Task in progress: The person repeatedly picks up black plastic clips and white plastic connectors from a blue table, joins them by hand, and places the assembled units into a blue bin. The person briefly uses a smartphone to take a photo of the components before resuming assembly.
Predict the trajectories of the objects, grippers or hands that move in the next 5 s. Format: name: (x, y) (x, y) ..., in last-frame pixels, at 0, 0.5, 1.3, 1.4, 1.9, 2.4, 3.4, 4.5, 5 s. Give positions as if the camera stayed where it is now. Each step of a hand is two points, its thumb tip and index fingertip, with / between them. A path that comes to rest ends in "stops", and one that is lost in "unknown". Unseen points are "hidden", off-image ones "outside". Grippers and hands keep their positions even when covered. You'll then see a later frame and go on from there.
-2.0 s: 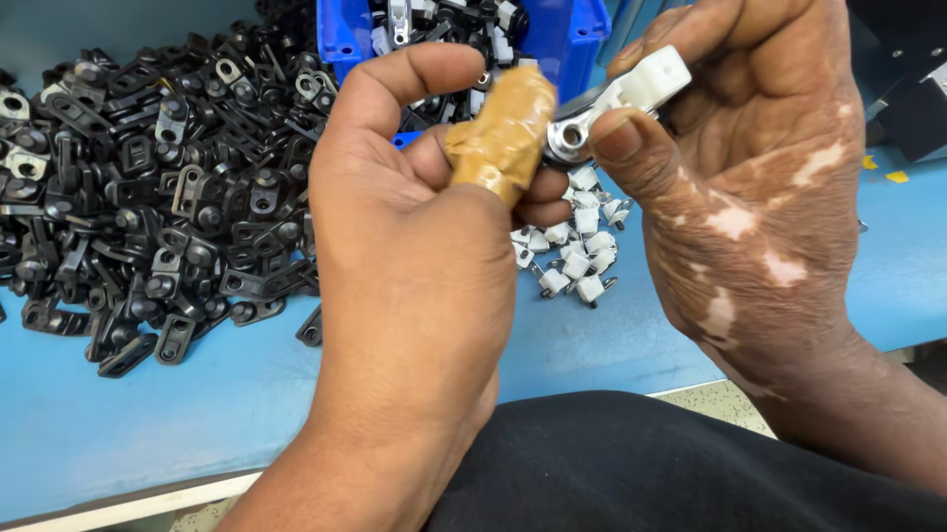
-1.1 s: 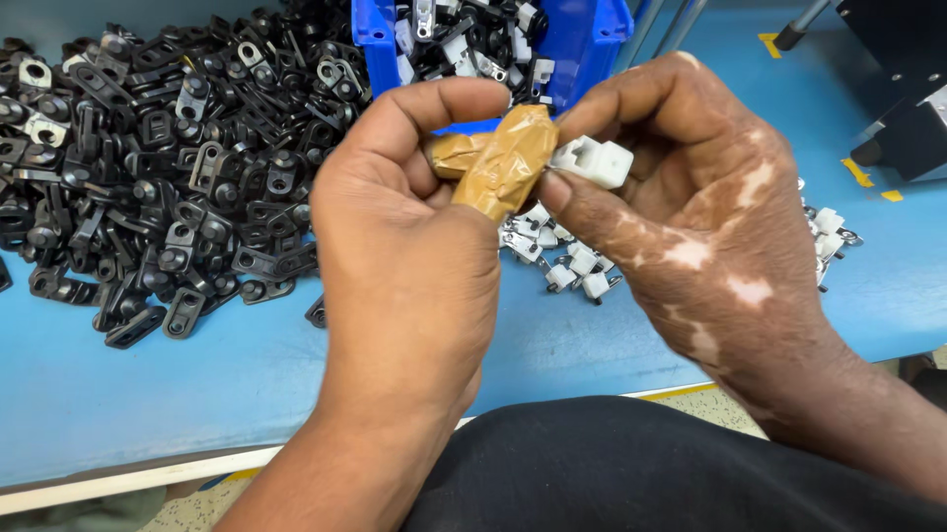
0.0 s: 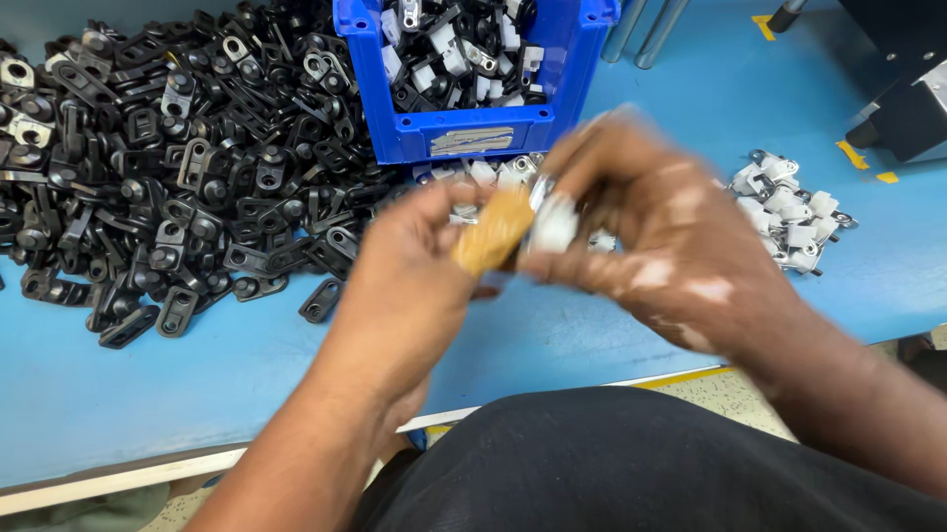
bunch of black plastic clips: hidden hidden hidden hidden hidden hidden (321, 341) (315, 345) (332, 382)
left hand: (496, 253)/(508, 208) (394, 315)/(394, 289) (398, 300)/(388, 271) (396, 287)/(389, 255) (397, 318)/(384, 293) (424, 338)/(418, 302) (302, 311)/(298, 290) (204, 297)/(159, 254) (321, 249)/(317, 239)
right hand: (508, 289)/(528, 232) (501, 247)/(501, 201) (428, 308)/(412, 243) (448, 324)/(427, 267) (411, 317)/(406, 251) (539, 305)/(543, 258) (504, 336)/(518, 310) (380, 313)/(384, 259) (427, 287)/(398, 255)

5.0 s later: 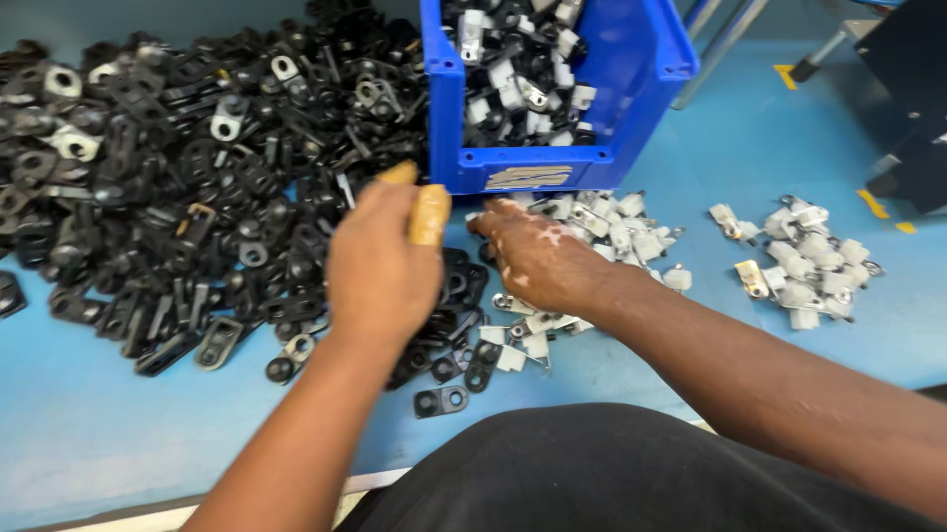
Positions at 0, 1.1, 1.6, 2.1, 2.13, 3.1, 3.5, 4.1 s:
bunch of black plastic clips: (429, 318) (421, 316) (421, 316) (418, 313) (417, 313) (447, 305) (462, 301) (462, 301)
left hand: (434, 191)/(422, 186) (399, 239)/(358, 169) (378, 222)/(326, 165) (380, 257)/(376, 219) (375, 254)/(362, 212) (432, 263)/(444, 221) (461, 275)/(464, 241) (428, 246)/(431, 194)
right hand: (500, 247)/(471, 218) (538, 357)/(501, 309) (560, 372)/(533, 334) (549, 362)/(525, 316) (547, 353)/(527, 306) (610, 260)/(614, 243) (607, 262)/(599, 236) (600, 273)/(571, 248)

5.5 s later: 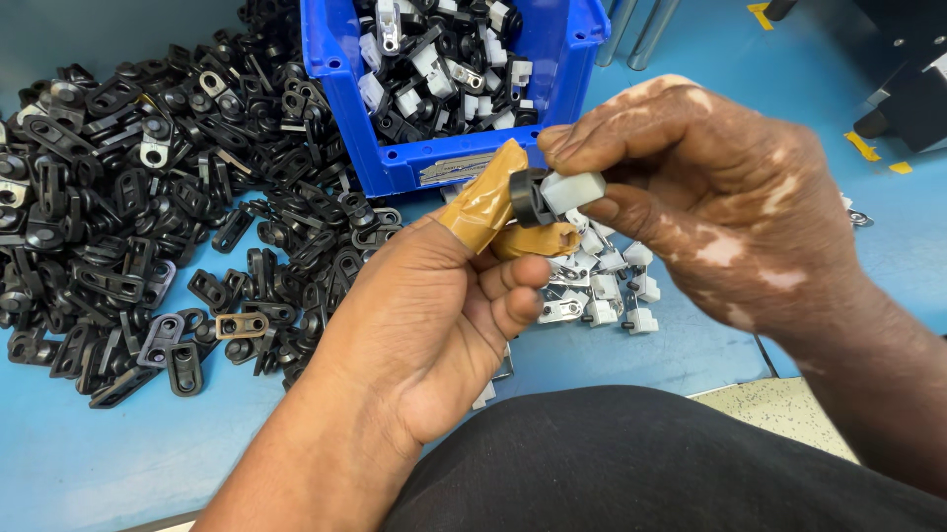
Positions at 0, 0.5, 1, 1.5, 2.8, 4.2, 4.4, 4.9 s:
white plastic connector with metal tab: (571, 191) (562, 133) (586, 140) (604, 128) (488, 84) (513, 151) (527, 147) (507, 137)
black plastic clip: (527, 198) (540, 191) (550, 170) (544, 162) (387, 91) (497, 108) (513, 110) (505, 84)
left hand: (484, 183)/(530, 193) (514, 188)/(499, 114) (553, 106)/(556, 86) (516, 110)/(516, 75) (330, 117)/(290, 25) (442, 190)/(405, 58) (456, 159)/(449, 92) (438, 179)/(418, 74)
right hand: (596, 210)/(585, 167) (565, 178)/(572, 117) (587, 167)/(616, 99) (581, 166)/(664, 90) (417, 107)/(462, 92) (484, 214)/(559, 112) (525, 210)/(589, 116) (443, 193)/(513, 98)

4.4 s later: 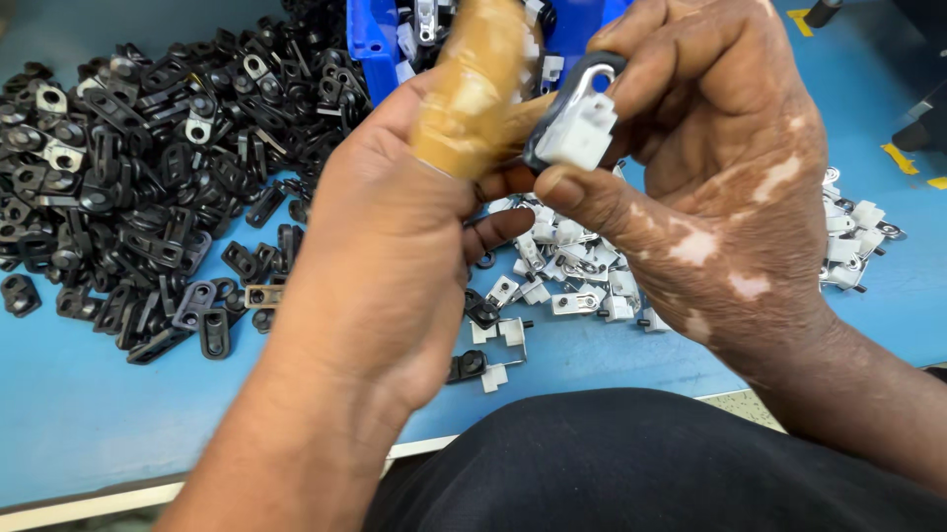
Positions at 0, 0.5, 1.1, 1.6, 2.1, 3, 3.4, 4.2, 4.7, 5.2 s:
black plastic clip: (567, 95) (562, 69) hidden hidden hidden hidden hidden hidden hidden hidden
black plastic clip: hidden hidden hidden (359, 190) (409, 175) (345, 149) (267, 189) (240, 224) (271, 232) (268, 263)
black smartphone: hidden hidden hidden hidden hidden outside (887, 157) (869, 112) (891, 100) (878, 85)
left hand: (507, 140)/(502, 79) (488, 159)/(476, 60) (367, 211)/(385, 170) (342, 232)/(338, 200) (382, 177)/(380, 150) (324, 169)/(338, 178) (232, 206)/(256, 176) (211, 242)/(231, 221) (239, 234)/(227, 212) (279, 299)/(249, 290)
right hand: (572, 190)/(638, 103) (501, 166)/(571, 81) (543, 272)/(551, 249) (648, 406)/(649, 415) (668, 473)/(661, 465) outside outside/(843, 118) outside/(826, 75) outside/(835, 53) outside/(829, 34)

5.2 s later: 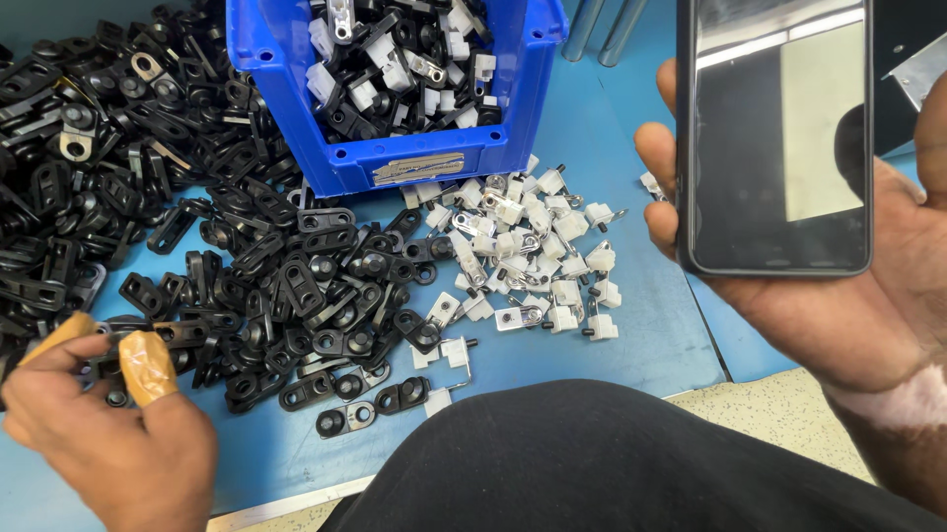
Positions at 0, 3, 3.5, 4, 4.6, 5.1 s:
black plastic clip: (130, 325) (155, 304) (279, 268) (361, 346) (420, 295) (415, 291)
white plastic connector with metal tab: hidden hidden hidden (485, 324) (487, 280) (475, 337)
left hand: (150, 366)/(105, 362) (177, 317)/(145, 304) (262, 289)/(244, 243) (333, 337)/(355, 307) (369, 319)/(399, 276) (398, 300)/(443, 309)

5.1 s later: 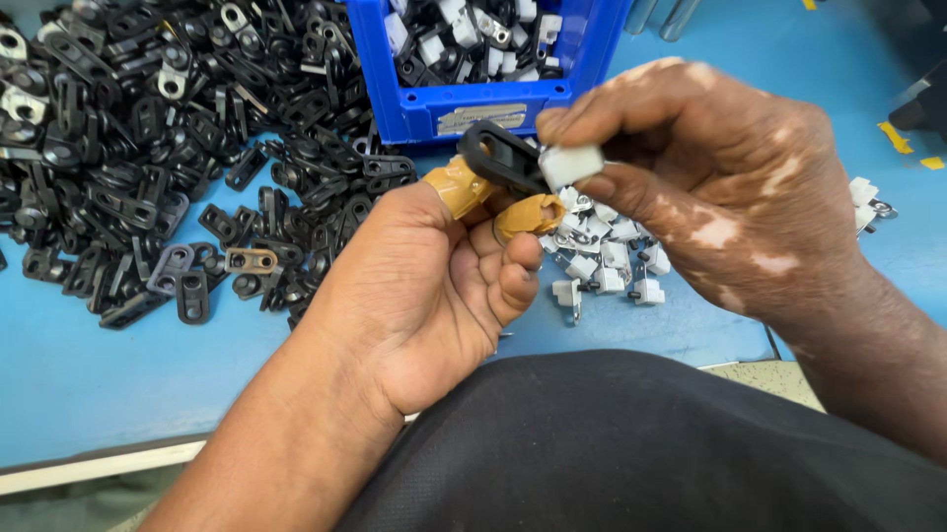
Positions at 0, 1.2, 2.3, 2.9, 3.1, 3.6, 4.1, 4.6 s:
black plastic clip: (500, 157) (558, 169) hidden (600, 106) (601, 116) (601, 138) (527, 179) (483, 241)
white plastic connector with metal tab: (570, 164) (626, 67) hidden (583, 184) (613, 189) (617, 176) (550, 204) (506, 249)
left hand: (483, 166)/(525, 176) (529, 107)/(513, 54) (505, 50)/(500, 39) (545, 117)/(527, 68) (545, 139)/(548, 84) (537, 150)/(543, 66) (484, 190)/(484, 116) (402, 199)/(437, 183)
right hand: (587, 187)/(576, 135) (589, 123)/(633, 59) (567, 107)/(597, 50) (533, 264)/(629, 121) (560, 285)/(679, 119) (575, 263)/(687, 119) (518, 264)/(584, 169) (465, 310)/(492, 250)

